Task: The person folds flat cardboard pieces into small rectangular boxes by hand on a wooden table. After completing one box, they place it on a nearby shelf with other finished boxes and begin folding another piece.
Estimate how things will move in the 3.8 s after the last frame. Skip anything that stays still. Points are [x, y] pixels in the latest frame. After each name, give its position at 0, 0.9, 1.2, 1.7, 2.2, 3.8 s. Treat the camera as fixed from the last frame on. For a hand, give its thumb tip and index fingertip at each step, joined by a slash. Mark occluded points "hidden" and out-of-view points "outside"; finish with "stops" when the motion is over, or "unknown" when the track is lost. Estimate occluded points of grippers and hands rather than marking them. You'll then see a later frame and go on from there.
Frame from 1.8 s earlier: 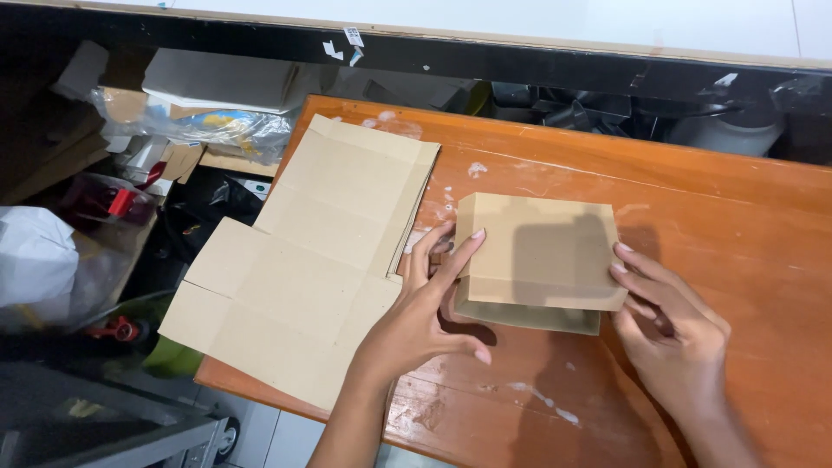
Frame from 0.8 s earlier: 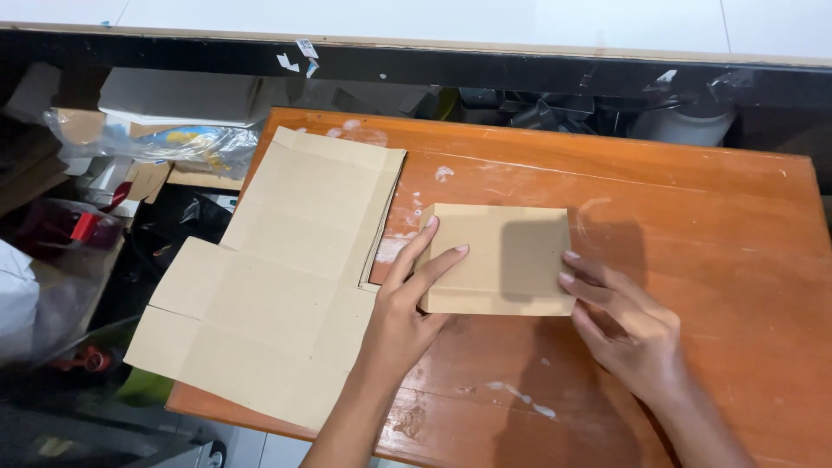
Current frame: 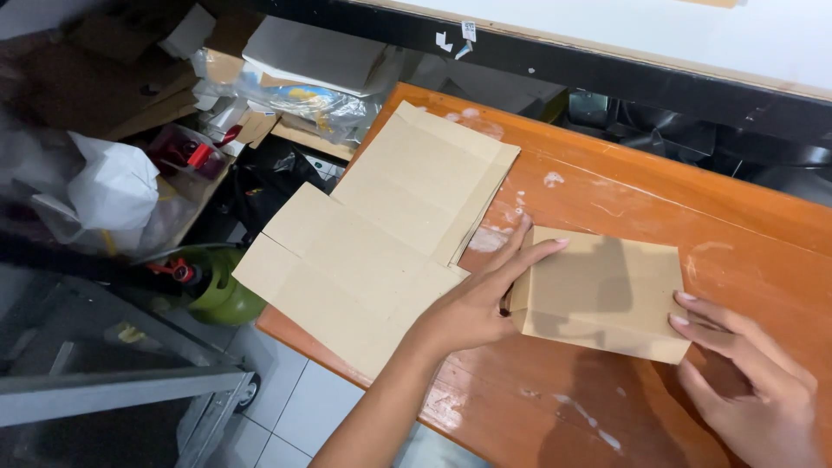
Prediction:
small brown cardboard box: [601, 294] [604, 284] [608, 287] [607, 276] [612, 285] [666, 218]
left hand: [527, 319]/[563, 242] [517, 305]/[551, 247] [545, 350]/[551, 247] [537, 311]/[541, 239] [538, 318]/[545, 253] [543, 248]/[546, 192]
right hand: [681, 348]/[673, 324] [691, 336]/[674, 319] [688, 333]/[678, 319] [659, 355]/[677, 317] [665, 357]/[699, 279] [701, 286]/[742, 181]

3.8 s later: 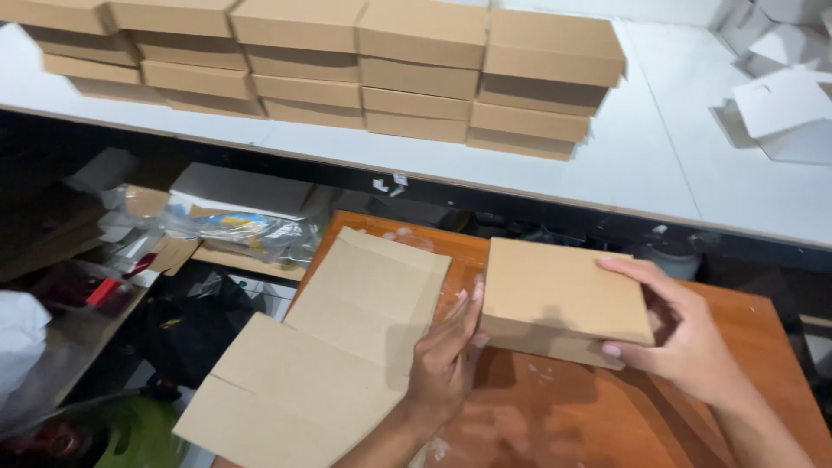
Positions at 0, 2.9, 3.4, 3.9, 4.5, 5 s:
flat die-cut cardboard sheet: [341, 354] [305, 330] [421, 367] [596, 421] [613, 411] [610, 406]
left hand: [485, 336]/[478, 292] [307, 451]/[305, 424] [491, 454]/[490, 453] outside outside [554, 448]/[576, 424]

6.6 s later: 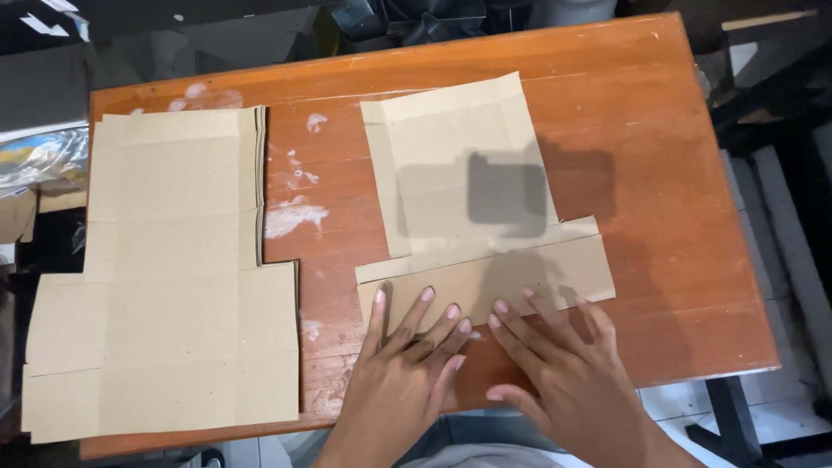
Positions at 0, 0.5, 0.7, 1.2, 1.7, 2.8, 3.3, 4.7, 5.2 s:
flat die-cut cardboard sheet: [473, 234] [472, 234] [469, 231] [462, 229] [457, 240] [444, 231] [447, 229] [432, 230] [453, 221]
left hand: [463, 359]/[470, 325] [512, 325]/[510, 283] [520, 305]/[504, 233] [502, 332]/[491, 247] [447, 296]/[458, 260] [417, 308]/[421, 262] [414, 310]/[430, 257] [462, 339]/[434, 279] [459, 320]/[444, 266]
right hand: [489, 387]/[493, 317] [535, 351]/[533, 318] [548, 343]/[529, 305] [519, 334]/[470, 228] [505, 336]/[470, 262] [431, 300]/[407, 190] [477, 302]/[447, 197] [444, 221]/[428, 151] [440, 203]/[447, 152]

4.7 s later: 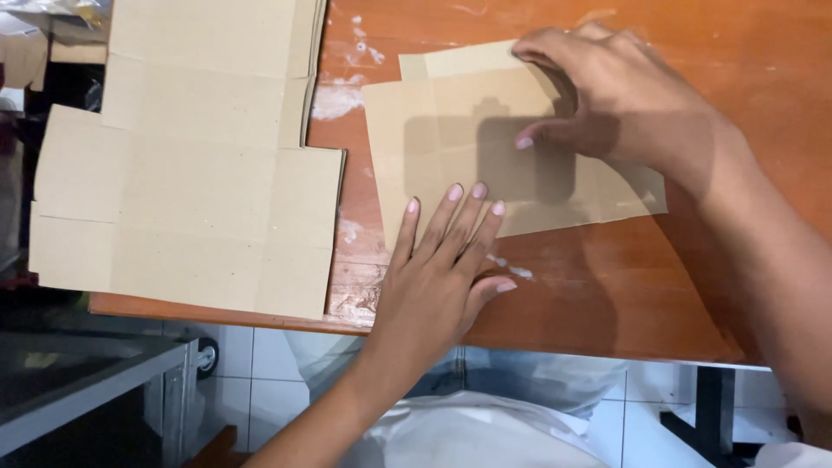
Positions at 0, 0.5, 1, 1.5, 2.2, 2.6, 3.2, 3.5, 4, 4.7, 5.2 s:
flat die-cut cardboard sheet: [510, 149] [538, 143] [584, 206] [549, 211] [551, 187] [544, 175] [551, 180] [546, 182] [554, 195] [571, 189] [566, 178]
left hand: [516, 278]/[503, 205] [519, 257]/[519, 193] [451, 345]/[443, 341] [508, 121]/[523, 23] [496, 105]/[503, 48] [496, 103]/[498, 48] [571, 99]/[550, 30] [573, 84]/[562, 21] [498, 139]/[484, 74] [516, 260]/[524, 191] [518, 256]/[516, 188]
right hand: [523, 143]/[526, 54] [525, 121]/[547, 60] [629, 334]/[620, 339] [538, 356]/[494, 302] [532, 76]/[525, 33] [507, 104]/[509, 38] [586, 74]/[585, 55] [596, 73]/[595, 43] [594, 70]/[593, 31] [561, 36]/outside outside/[586, 17]

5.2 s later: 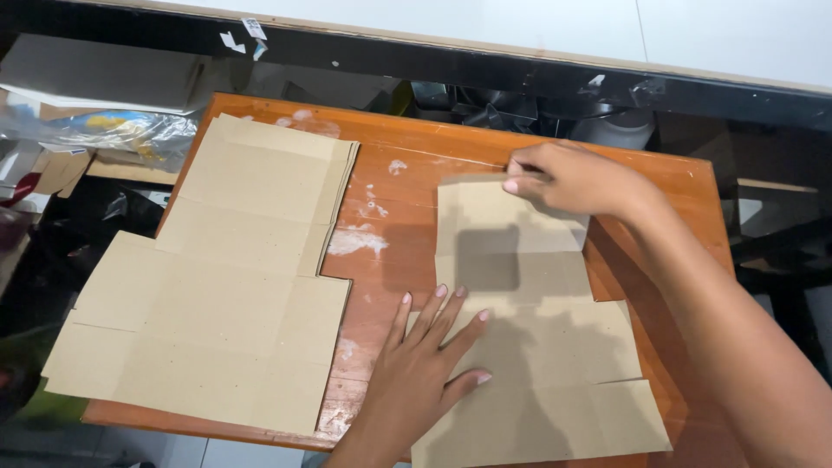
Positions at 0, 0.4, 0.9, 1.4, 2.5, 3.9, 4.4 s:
flat die-cut cardboard sheet: [523, 309] [511, 333] [512, 332] [516, 335] [522, 349] [523, 282] [523, 272]
left hand: [489, 372]/[486, 315] [475, 359]/[439, 335] [487, 350]/[465, 289] [483, 345]/[464, 284] [443, 405]/[434, 338] [479, 427]/[483, 393] [508, 463]/[494, 395]
right hand: [508, 189]/[529, 201] [500, 334]/[489, 270] [472, 291]/[465, 242] [543, 282]/[539, 246] [544, 348]/[557, 251] [476, 282]/[467, 226] [468, 325]/[459, 252]

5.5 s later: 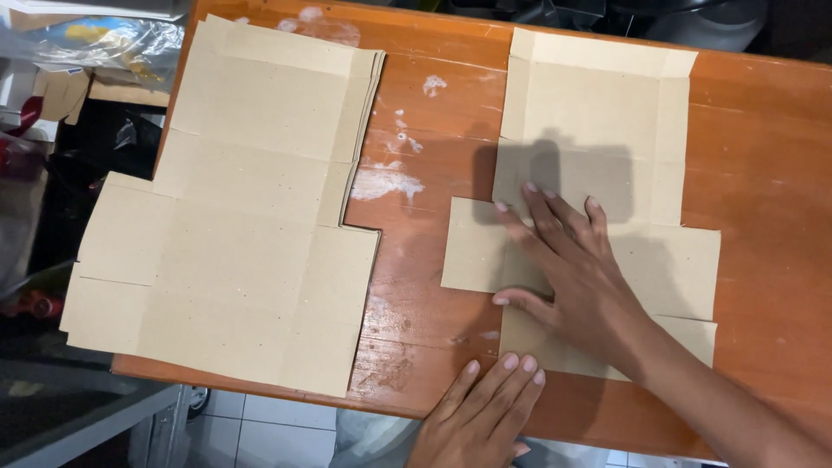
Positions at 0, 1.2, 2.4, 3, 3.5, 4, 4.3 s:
flat die-cut cardboard sheet: [591, 218] [582, 231] [589, 232] [582, 237] [572, 236] [577, 230] [578, 238]
left hand: [527, 433]/[538, 376] [549, 374]/[527, 305] [515, 319]/[508, 267] [563, 309]/[533, 242] [558, 304]/[527, 236] [551, 325]/[533, 242] [496, 209]/[452, 153]
right hand: [498, 298]/[500, 207] [522, 276]/[543, 181] [514, 194]/[518, 127] [509, 200]/[522, 130] [480, 169]/[504, 62] [486, 156]/[499, 82] [502, 148]/[500, 93]

